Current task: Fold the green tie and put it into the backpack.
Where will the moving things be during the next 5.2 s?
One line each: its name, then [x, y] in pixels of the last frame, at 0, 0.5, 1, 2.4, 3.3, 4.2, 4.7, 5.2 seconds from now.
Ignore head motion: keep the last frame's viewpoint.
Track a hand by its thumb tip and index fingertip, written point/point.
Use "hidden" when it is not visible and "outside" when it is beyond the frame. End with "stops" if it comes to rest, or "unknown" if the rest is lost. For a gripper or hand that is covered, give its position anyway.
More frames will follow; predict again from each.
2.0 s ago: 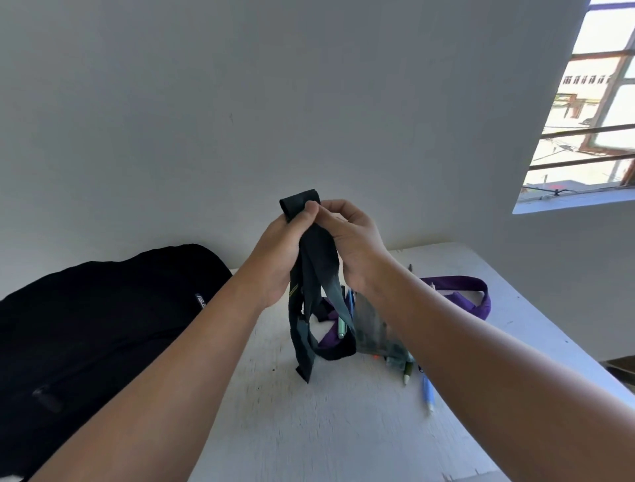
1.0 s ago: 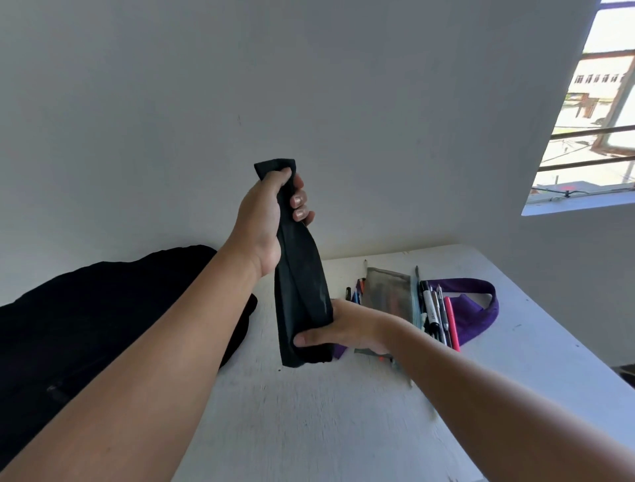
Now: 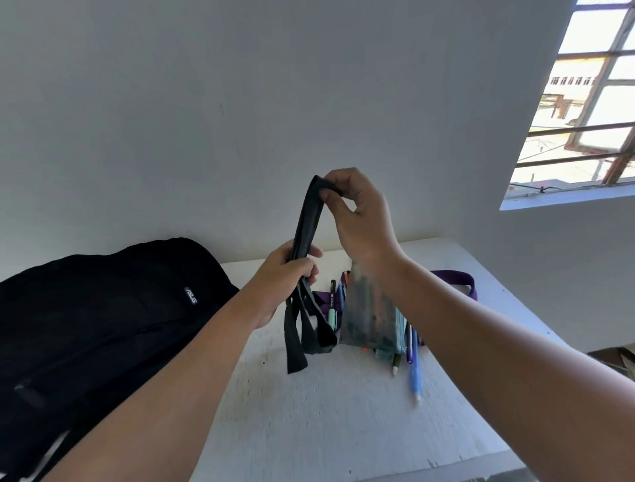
green tie: [301, 260] [304, 251] [278, 237] [309, 266] [243, 309] [128, 408] [102, 343] [97, 320]
black backpack: [104, 323] [104, 323] [104, 323] [104, 323] [104, 323] [32, 346] outside outside
left hand: [307, 272]/[320, 260] [310, 272]/[319, 266] [284, 235]/[288, 237] [307, 241]/[324, 221] [219, 262]/[215, 257] [64, 327]/[63, 336] [35, 302]/[35, 310] [26, 303]/[17, 311]
right hand: [327, 194]/[323, 187] [337, 185]/[334, 176] [343, 196]/[342, 186] [292, 267]/[289, 254] [236, 291]/[232, 286] [102, 401]/[103, 405] [97, 320]/[104, 322] [108, 290]/[116, 293]

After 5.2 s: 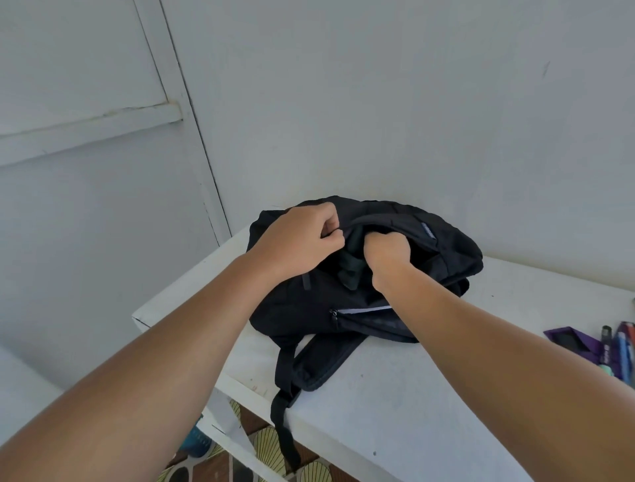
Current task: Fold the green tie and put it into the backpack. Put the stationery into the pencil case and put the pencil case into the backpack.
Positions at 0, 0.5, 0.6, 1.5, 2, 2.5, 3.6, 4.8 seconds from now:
black backpack: [362, 268] [351, 260] [350, 261] [372, 263] [383, 288] [445, 296] stops
translucent mesh pencil case: outside outside outside outside outside outside outside [508, 345]
left hand: [341, 232]/[333, 236] [329, 223]/[323, 228] [330, 226]/[327, 230] [365, 250]/[363, 250] [458, 266]/[453, 259] outside outside/[594, 310] [503, 344]/[503, 346]
right hand: [370, 239]/[368, 243] [344, 235]/[344, 242] [345, 238]/[344, 248] [355, 275]/[352, 274] [455, 281]/[447, 291] outside outside [590, 369]/[616, 387]

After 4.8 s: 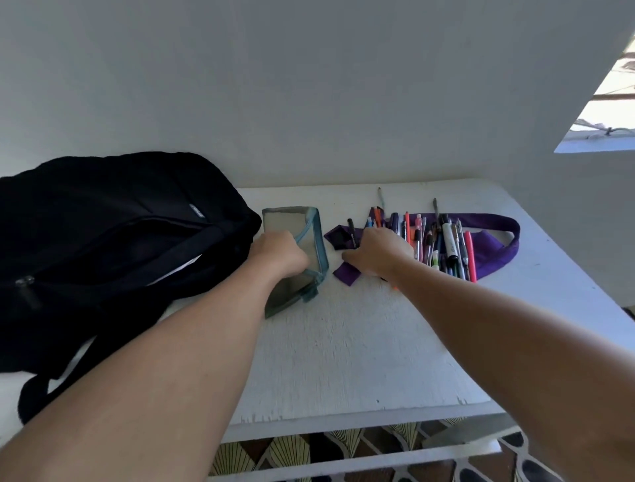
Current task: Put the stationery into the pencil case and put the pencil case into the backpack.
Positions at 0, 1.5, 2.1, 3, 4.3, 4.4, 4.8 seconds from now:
translucent mesh pencil case: [296, 258] [295, 272] [302, 268] [306, 264] [318, 264] [321, 259] [325, 257]
mint green highlighter: hidden [326, 263] [312, 265] hidden hidden hidden hidden
black marker pen: [351, 233] [317, 220] [321, 242] hidden hidden hidden hidden
red-orange pen: [378, 217] [378, 217] [378, 217] [378, 217] [378, 217] [378, 217] [379, 231]
left hand: [289, 259]/[288, 261] [290, 225]/[290, 244] [312, 228]/[296, 235] [315, 230]/[304, 229] [332, 218]/[317, 238] [337, 216]/[322, 236] [336, 213]/[320, 231]
right hand: [351, 251]/[366, 257] [313, 231]/[314, 234] [337, 235]/[336, 243] [385, 240]/[388, 231] [362, 221]/[353, 230] [381, 210]/[377, 221] [380, 211]/[381, 213]

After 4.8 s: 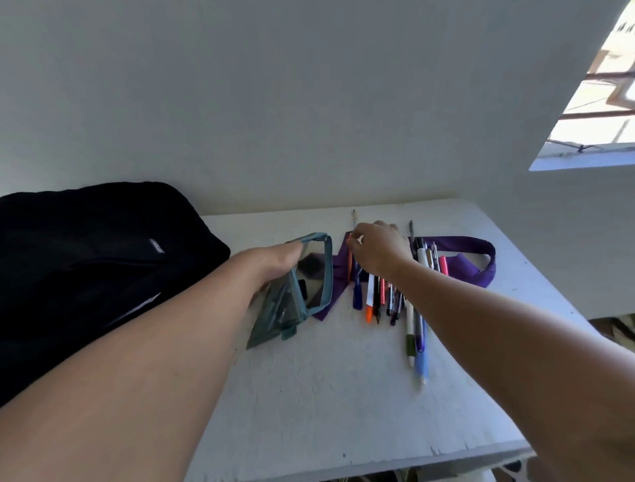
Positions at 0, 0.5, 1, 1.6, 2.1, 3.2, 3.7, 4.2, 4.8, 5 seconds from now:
translucent mesh pencil case: [293, 290] [293, 287] [294, 286] [292, 288] [285, 292] [296, 292] [298, 294] [312, 293] [308, 296] [298, 298]
red-orange pen: [350, 260] [349, 217] [345, 224] [347, 211] [303, 260] hidden [309, 271] hidden hidden hidden
thin paintbrush: [354, 220] [354, 220] [347, 218] [336, 219] hidden hidden hidden hidden hidden hidden
blue-capped ballpoint pen: [357, 288] [357, 288] [357, 288] [357, 288] [357, 288] [365, 237] [340, 274] hidden hidden hidden
clear plastic ruler: [370, 290] [370, 290] [370, 290] [370, 290] [370, 290] [370, 290] [370, 290] [382, 291] [358, 264] [323, 274]
left hand: [302, 244]/[289, 261] [304, 247]/[291, 260] [306, 248]/[285, 259] [303, 243]/[288, 253] [294, 240]/[294, 268] [311, 250]/[297, 263] [306, 242]/[314, 274] [318, 253]/[307, 277] [311, 247]/[307, 276] [308, 247]/[301, 278]
right hand: [352, 238]/[354, 239] [348, 225]/[356, 228] [357, 236]/[358, 237] [337, 212]/[339, 216] [297, 274]/[301, 264] [346, 241]/[351, 257] [329, 262]/[330, 266] [372, 289]/[359, 289] [384, 208]/[388, 209] [318, 267]/[320, 263]

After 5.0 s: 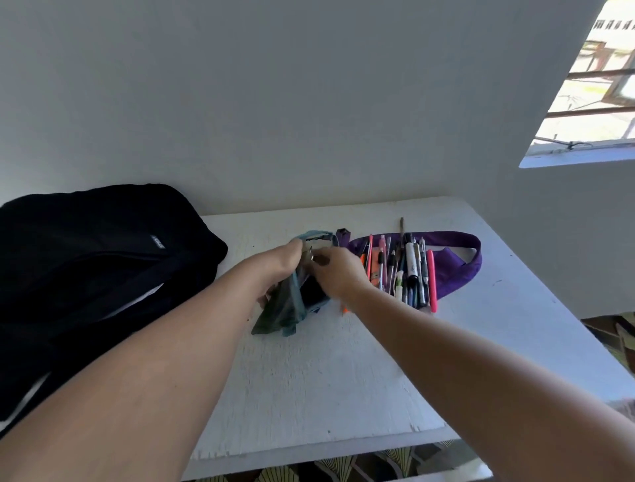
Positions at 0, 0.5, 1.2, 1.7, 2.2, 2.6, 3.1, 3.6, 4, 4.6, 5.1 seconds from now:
translucent mesh pencil case: [291, 290] [306, 283] [302, 283] [305, 286] [306, 288] [301, 289] [295, 285] stops
bright orange pen: [361, 262] [361, 262] [361, 262] [348, 282] [356, 283] [347, 230] [307, 275] stops
black pencil: [362, 293] [362, 293] [362, 293] [361, 289] [365, 307] [342, 241] [300, 269] hidden hidden hidden hidden
red-pink pencil: [369, 258] [369, 258] [369, 258] [369, 258] [369, 258] [369, 258] [369, 258] [341, 267] [341, 270] [336, 277] [335, 267]
dark purple pen: hidden [352, 263] [352, 263] hidden hidden hidden hidden hidden hidden [347, 279] [355, 238]
left hand: [299, 241]/[294, 271] [311, 243]/[295, 255] [310, 245]/[293, 255] [315, 249]/[297, 257] [319, 251]/[298, 259] [315, 243]/[310, 267] [302, 238]/[290, 256] [300, 237]/[286, 249] [302, 236]/[287, 249] [303, 236]/[287, 247] [303, 240]/[289, 252]
right hand: [309, 261]/[312, 257] [364, 246]/[370, 256] [369, 268]/[375, 273] [357, 271]/[367, 277] [354, 273]/[368, 280] [348, 226]/[343, 242] [323, 251]/[334, 265] [348, 254]/[369, 268] [342, 251]/[364, 268] [338, 253]/[359, 266] [350, 246]/[355, 264]

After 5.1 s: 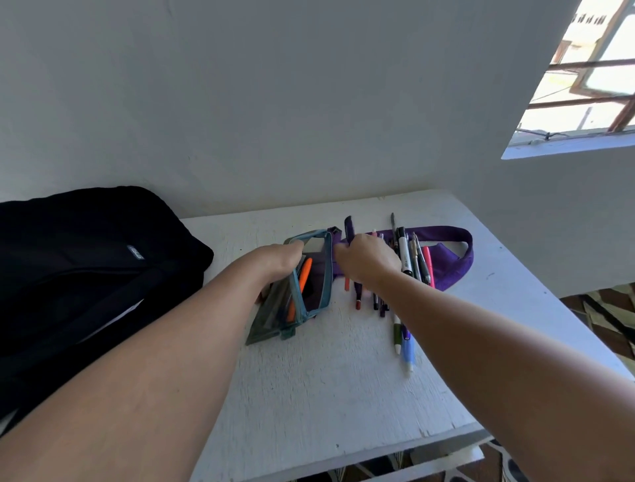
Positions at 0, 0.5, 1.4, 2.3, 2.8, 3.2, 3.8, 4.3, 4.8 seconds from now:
dark purple pen: [350, 238] [296, 267] hidden hidden hidden hidden hidden hidden hidden
pale orange highlighter: hidden [369, 264] hidden [349, 245] [289, 310] stops
black pencil with red end: [358, 295] [358, 295] [358, 295] [358, 295] [358, 295] [380, 293] [361, 245] [349, 273] [348, 268]
black ballpoint pen: hidden hidden [376, 305] [376, 305] [376, 305] [376, 305] [376, 305] [376, 305] [361, 264]
left hand: [296, 242]/[280, 255] [288, 239]/[298, 272] [308, 247]/[295, 263] [311, 247]/[300, 264] [304, 247]/[299, 274] [310, 252]/[295, 267] [315, 251]/[295, 257] stops
right hand: [344, 246]/[350, 265] [297, 281]/[297, 282] [353, 272]/[372, 259] [346, 238]/[348, 258] [337, 257]/[347, 272] [368, 269]/[382, 272] [358, 254]/[364, 262] [377, 275]/[375, 268] [378, 276]/[377, 268]

